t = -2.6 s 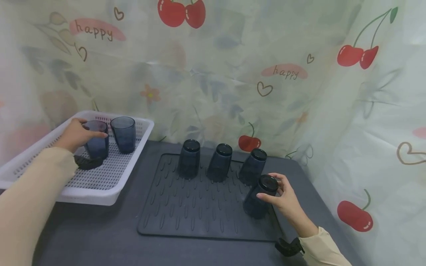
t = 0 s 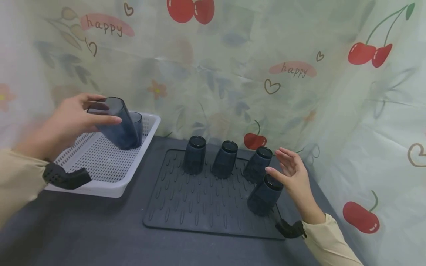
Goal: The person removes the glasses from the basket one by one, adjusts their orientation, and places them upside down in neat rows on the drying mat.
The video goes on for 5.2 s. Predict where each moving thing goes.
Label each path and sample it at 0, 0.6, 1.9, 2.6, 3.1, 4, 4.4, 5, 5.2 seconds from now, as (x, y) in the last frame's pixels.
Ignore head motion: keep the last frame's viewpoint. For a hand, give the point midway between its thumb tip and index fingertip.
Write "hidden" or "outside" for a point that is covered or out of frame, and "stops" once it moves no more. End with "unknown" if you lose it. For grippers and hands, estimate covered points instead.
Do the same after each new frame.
blue translucent glass: (116, 123) (139, 129) (182, 154) (191, 164) (195, 167) (207, 171) (210, 181) (222, 186) (224, 185)
left hand: (118, 108) (134, 115) (169, 144) (179, 154) (183, 157) (188, 163) (186, 168) (183, 185) (183, 189)
right hand: (271, 157) (263, 152) (227, 167) (211, 172) (207, 172) (217, 171) (225, 169) (229, 171) (229, 171)

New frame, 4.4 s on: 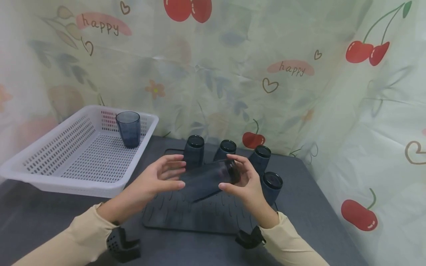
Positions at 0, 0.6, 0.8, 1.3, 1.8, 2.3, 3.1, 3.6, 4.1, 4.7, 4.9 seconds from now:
blue translucent glass: (209, 180) (221, 185) (222, 185) (225, 183) (224, 186) (225, 189) stops
left hand: (184, 168) (181, 185) (182, 189) (180, 193) (180, 195) (181, 195) (180, 197) (181, 198) (180, 198) (175, 193) (170, 186)

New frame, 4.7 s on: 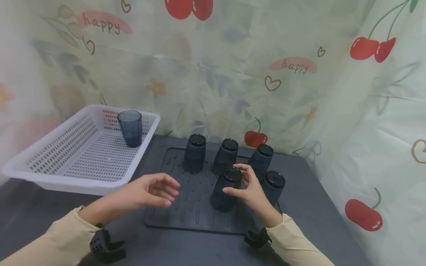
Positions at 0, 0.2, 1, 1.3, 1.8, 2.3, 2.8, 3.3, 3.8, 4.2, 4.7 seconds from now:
left hand: (177, 192) (172, 185) (142, 127) (133, 104) (127, 99) (119, 106) (125, 112) (128, 116) (128, 116) (128, 114) (131, 116)

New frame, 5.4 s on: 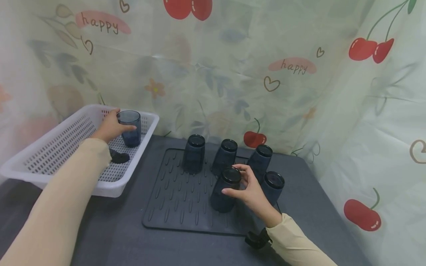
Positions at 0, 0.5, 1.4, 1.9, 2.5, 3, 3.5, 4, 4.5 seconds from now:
blue translucent glass: hidden hidden (127, 131) (123, 134) (118, 125) (117, 117) (127, 114) (145, 122) (166, 142)
right hand: (228, 176) (229, 176) (228, 176) (228, 176) (228, 175) (232, 170) (234, 166) (238, 160) (238, 157)

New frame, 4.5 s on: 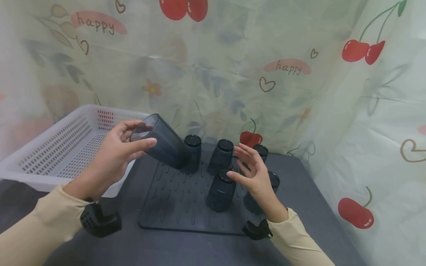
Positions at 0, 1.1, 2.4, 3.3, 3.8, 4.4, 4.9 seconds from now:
blue translucent glass: (162, 142) (193, 164) (199, 169) (200, 185) (194, 194) (192, 192) (190, 188)
left hand: (152, 132) (179, 154) (181, 159) (177, 160) (169, 166) (167, 177) (165, 179)
right hand: (234, 157) (210, 171) (211, 173) (213, 172) (200, 178) (197, 174) (194, 172)

